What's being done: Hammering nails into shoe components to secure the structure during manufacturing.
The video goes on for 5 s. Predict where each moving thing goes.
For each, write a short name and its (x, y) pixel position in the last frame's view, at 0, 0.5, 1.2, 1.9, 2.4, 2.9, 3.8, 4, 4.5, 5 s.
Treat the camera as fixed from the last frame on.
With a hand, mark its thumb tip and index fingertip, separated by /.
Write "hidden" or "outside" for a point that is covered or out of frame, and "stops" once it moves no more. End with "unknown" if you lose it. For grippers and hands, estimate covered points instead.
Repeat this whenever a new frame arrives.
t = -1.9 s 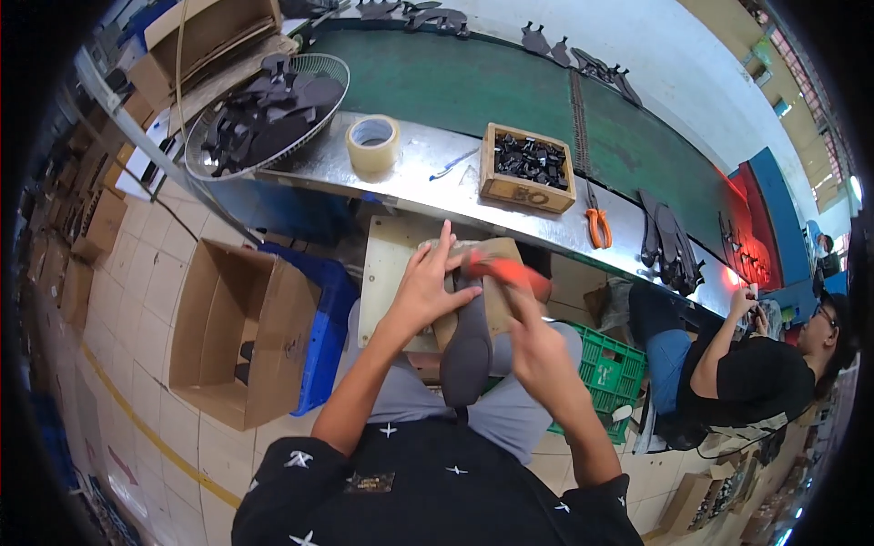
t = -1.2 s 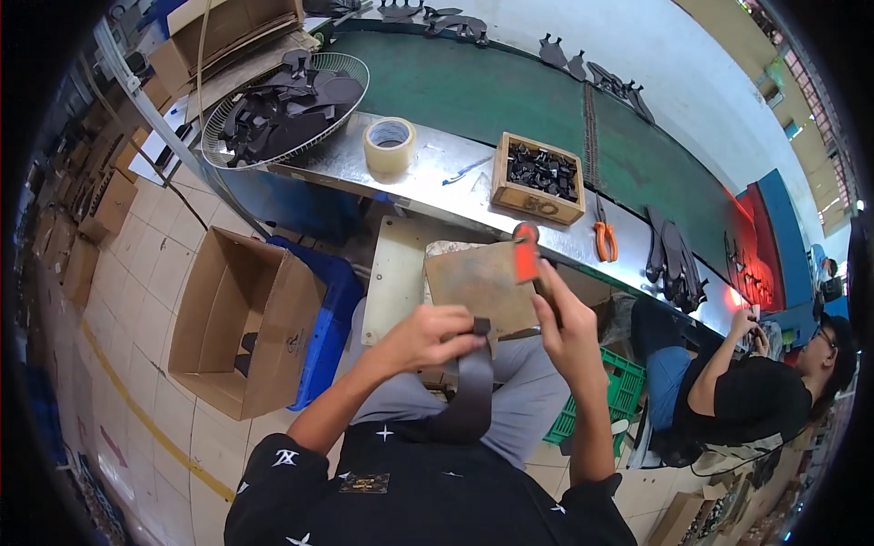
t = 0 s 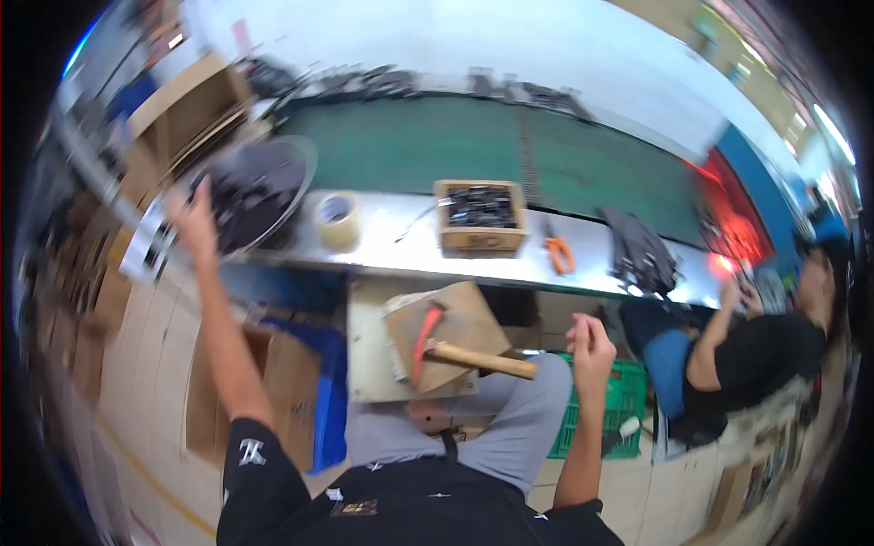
red-headed hammer with wooden handle: (453, 354) (453, 354) (470, 362) (544, 438) (570, 395) (549, 339) (448, 299) (466, 293) (466, 317) (515, 306)
dark heeled shoe sole: hidden (639, 235) (390, 382) (451, 369) (451, 369) (451, 369) (443, 370) stops
small black heel tip: hidden hidden hidden hidden (486, 217) (491, 345) (447, 309) (441, 304) stops
left hand: (203, 180)/(172, 187) (359, 284)/(341, 255) (401, 341)/(338, 280) (458, 205)/(453, 196) (487, 219)/(482, 215) (490, 361)/(486, 331) (444, 313)/(437, 298) (442, 312)/(439, 299) (440, 315)/(445, 301) (443, 327)/(436, 282)
right hand: (581, 322)/(575, 320) (636, 225)/(639, 234) (497, 385)/(506, 344) (523, 434)/(527, 417) (549, 389)/(545, 376) (498, 351)/(494, 336) (450, 313)/(447, 294) (458, 316)/(464, 299) (477, 349)/(477, 319) (498, 355)/(506, 315)

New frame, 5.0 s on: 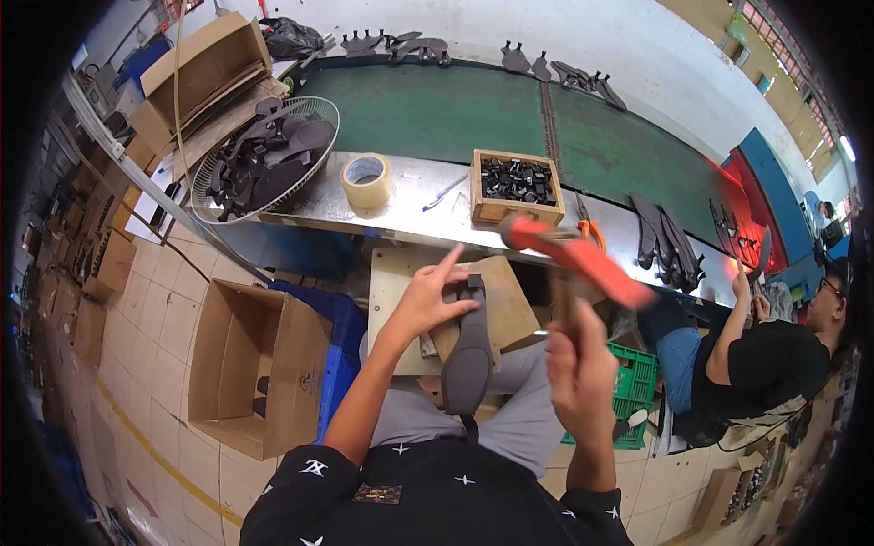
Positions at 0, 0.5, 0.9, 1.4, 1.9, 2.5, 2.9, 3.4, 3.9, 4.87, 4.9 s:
red-headed hammer with wooden handle: (564, 289) (545, 318) (514, 290) (475, 332) stops
dark heeled shoe sole: (468, 351) (473, 352) (482, 408) (476, 488) (473, 504) (493, 470) (488, 476) (487, 487) (490, 491) (499, 473) (498, 472)
small black heel tip: (474, 281) (476, 284) (492, 347) (516, 447) (516, 460) (511, 413) (511, 419) (510, 428) (513, 432) hidden hidden
left hand: (474, 304)/(470, 256) (476, 312)/(467, 252) (486, 365)/(484, 354) (499, 469)/(507, 480) (490, 488)/(490, 490) (512, 429)/(524, 459) (509, 432)/(513, 465) (511, 445)/(513, 479) (508, 450)/(517, 478) (505, 432)/(506, 438) (504, 429)/(507, 436)
right hand: (544, 338)/(555, 297) (534, 341)/(539, 302) (522, 326)/(530, 284) (517, 452)/(502, 424) (518, 478)/(504, 446) (533, 404)/(488, 412) (534, 406)/(489, 422) (529, 417)/(494, 431) (531, 421)/(494, 434) (500, 420)/(480, 410) (499, 418)/(480, 410)

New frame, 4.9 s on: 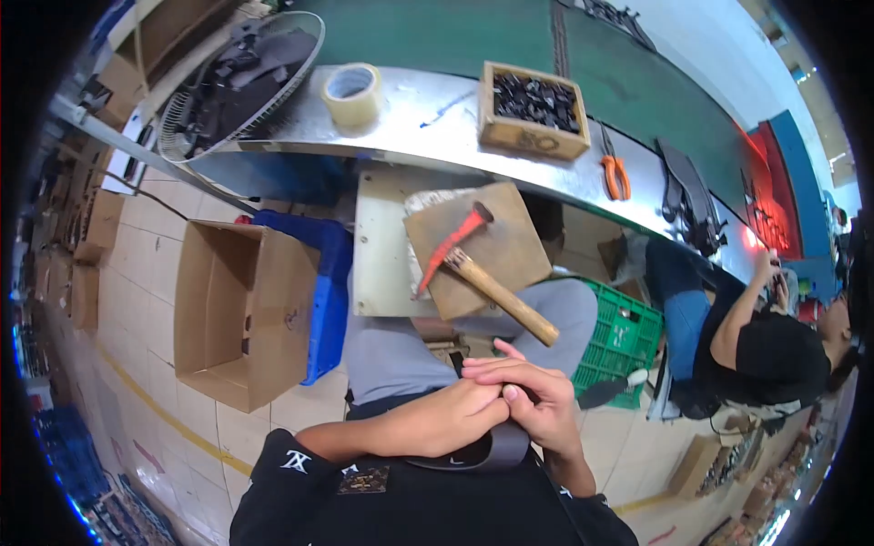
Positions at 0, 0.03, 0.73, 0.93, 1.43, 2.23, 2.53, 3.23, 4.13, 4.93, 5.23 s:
red-headed hammer with wooden handle: (478, 277) (478, 277) (478, 277) (478, 277) (478, 277) (478, 277) (478, 277) (615, 409) (644, 393) (673, 385) (648, 336)
dark heeled shoe sole: (494, 445) (493, 443) (482, 424) (455, 385) hidden hidden hidden hidden hidden hidden hidden
dark heeled shoe sole: hidden hidden hidden hidden hidden hidden (412, 254) (465, 258) stops
small black heel tip: hidden hidden hidden hidden hidden hidden hidden hidden hidden (592, 357) (567, 327)
left hand: (505, 402)/(505, 404) (504, 398)/(506, 401) (494, 384)/(508, 394) (460, 331)/(470, 336) (169, 72)/(153, 79) (482, 200)/(501, 110) (415, 246)/(318, 136) (509, 104)/(508, 93) (567, 118)/(568, 110) (552, 368)/(580, 360) (518, 345)/(546, 325)
right hand: (500, 389)/(477, 375) (499, 385)/(477, 373) (591, 356)/(548, 311) (616, 333)/(604, 343) (633, 277)/(615, 285) (607, 164)/(566, 137) (483, 292)/(527, 240) (592, 404)/(583, 396) (620, 377)/(622, 360) (594, 388)/(600, 335) (564, 345)/(575, 312)

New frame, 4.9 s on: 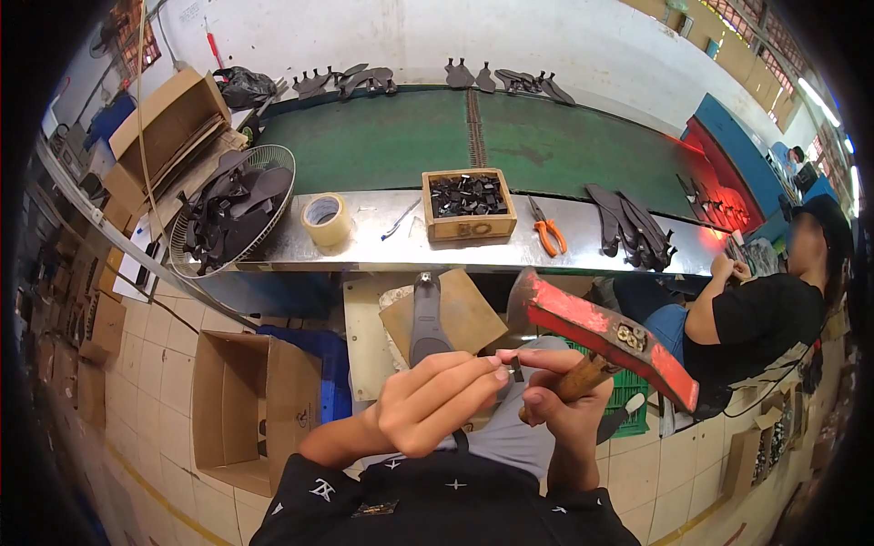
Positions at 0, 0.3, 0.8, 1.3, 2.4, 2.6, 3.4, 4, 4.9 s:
red-headed hammer with wooden handle: (587, 371) (564, 346) (467, 275) (446, 306) (494, 320) (478, 329) (450, 332) (448, 346) (448, 346)
dark heeled shoe sole: (429, 328) (429, 328) (440, 357) (454, 367) (453, 366) (456, 367) (465, 439) (471, 494) hidden
small black heel tip: (512, 369) (498, 358) (437, 295) hidden (439, 308) (443, 308) (468, 395) (498, 451) hidden
left hand: (484, 383)/(493, 368) (466, 379)/(476, 356) (442, 305)/(435, 292) (442, 323)/(435, 307) (443, 326)/(423, 279) (448, 331)/(405, 267) (465, 404)/(463, 403) (480, 469)/(496, 475) (316, 217)/(300, 187)
right hand: (521, 391)/(521, 355) (502, 372)/(504, 346) (453, 296)/(453, 281) (446, 316)/(444, 299) (498, 357)/(499, 321) (473, 357)/(477, 320) (474, 353)/(464, 328) (507, 475)/(496, 446) (640, 238)/(653, 237)

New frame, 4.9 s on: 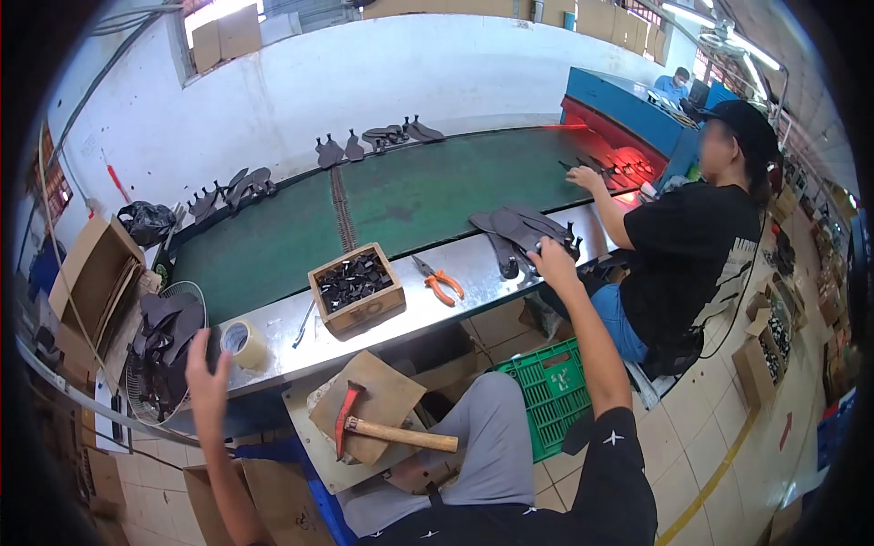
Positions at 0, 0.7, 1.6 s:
red-headed hammer with wooden handle: (376, 430) (378, 428) (512, 442)
dark heeled shoe sole: (526, 239) (341, 479) (360, 425)
left hand: (224, 355)/(203, 331) (319, 445)/(263, 403) (347, 284)/(346, 282)
right hand: (531, 247)/(544, 239) (417, 454)/(409, 410) (495, 449)/(495, 460)

